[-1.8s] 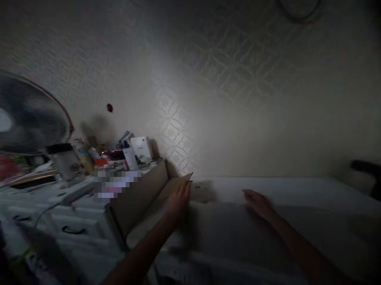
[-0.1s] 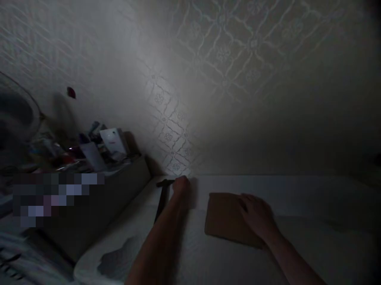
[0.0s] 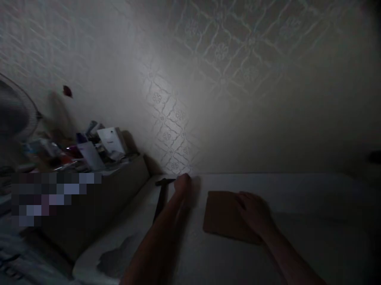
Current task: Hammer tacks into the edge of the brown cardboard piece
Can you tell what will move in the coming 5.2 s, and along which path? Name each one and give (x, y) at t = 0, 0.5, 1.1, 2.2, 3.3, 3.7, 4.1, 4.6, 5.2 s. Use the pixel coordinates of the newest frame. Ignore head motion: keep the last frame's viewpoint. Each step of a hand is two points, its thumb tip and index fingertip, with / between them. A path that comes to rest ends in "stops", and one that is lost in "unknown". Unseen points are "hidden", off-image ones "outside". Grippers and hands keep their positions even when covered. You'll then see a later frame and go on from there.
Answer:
brown cardboard piece: (232, 216) (228, 213) (231, 213) (225, 213) (231, 212) (230, 203) stops
dark hammer: (160, 203) (160, 203) (160, 203) hidden (255, 192) (253, 207) stops
left hand: (190, 180)/(189, 181) (214, 202)/(215, 203) (212, 210)/(213, 209) unknown
right hand: (238, 201)/(235, 196) (238, 201)/(236, 197) (238, 201)/(235, 196) (229, 203)/(223, 201) (256, 197)/(248, 186) (246, 207)/(238, 195) stops

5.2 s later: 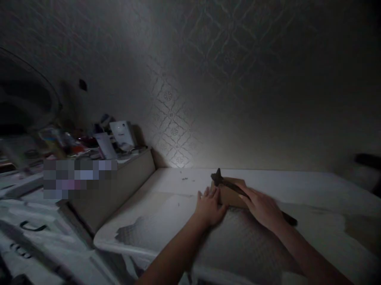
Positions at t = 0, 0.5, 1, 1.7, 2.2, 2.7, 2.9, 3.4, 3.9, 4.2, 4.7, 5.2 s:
dark hammer: (249, 197) (250, 197) (250, 197) (250, 197) (250, 198) (251, 197) (251, 197) (258, 194) (282, 194) (283, 198) stops
right hand: (242, 195)/(237, 185) (242, 195)/(236, 185) (242, 195)/(236, 185) (243, 195)/(236, 185) (243, 195)/(237, 185) (243, 195)/(237, 185) (243, 196)/(237, 185) (250, 191)/(247, 183) (276, 190)/(276, 192) (275, 192)/(277, 196) stops

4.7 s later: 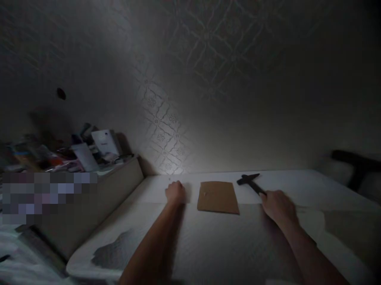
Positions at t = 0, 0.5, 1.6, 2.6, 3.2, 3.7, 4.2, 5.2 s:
dark hammer: (271, 202) (270, 202) hidden (255, 197) (245, 202) (244, 201) (244, 203) (274, 201)
small metal tack: hidden (196, 186) hidden (209, 192) (208, 192) (208, 191) (209, 193) (208, 195)
left hand: (181, 188)/(181, 188) (195, 186)/(195, 187) (207, 194)/(207, 195) (209, 195)/(207, 189) (207, 196)/(206, 183) (208, 196)/(206, 184) (208, 196)/(206, 184) (187, 186)/(186, 183)

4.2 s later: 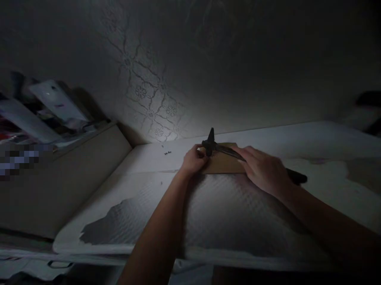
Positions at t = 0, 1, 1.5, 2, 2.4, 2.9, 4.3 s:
dark hammer: (252, 162) (283, 156) (278, 157) (274, 158) (274, 158) (274, 158) (279, 157)
small metal tack: hidden hidden hidden hidden (193, 133) (209, 153) (214, 157)
left hand: (207, 159)/(204, 147) (182, 151)/(180, 148) (162, 147)/(162, 147) (161, 148)/(161, 148) (190, 134)/(191, 132) (210, 153)/(209, 153) (214, 157)/(214, 152)
right hand: (244, 160)/(233, 148) (273, 152)/(270, 148) unknown

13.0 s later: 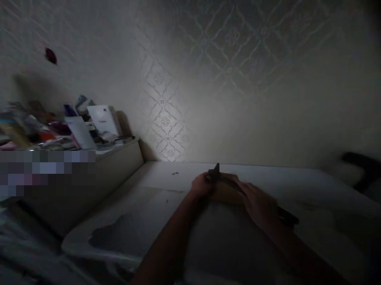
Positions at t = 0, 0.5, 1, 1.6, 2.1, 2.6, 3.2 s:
dark hammer: (249, 195) (249, 194) (251, 193) (282, 194) stops
right hand: (243, 193)/(236, 179) (243, 193)/(236, 179) (245, 190)/(240, 177) (271, 188)/(275, 184) (271, 191)/(271, 189) (272, 193)/(270, 189) (268, 188)/(264, 183)

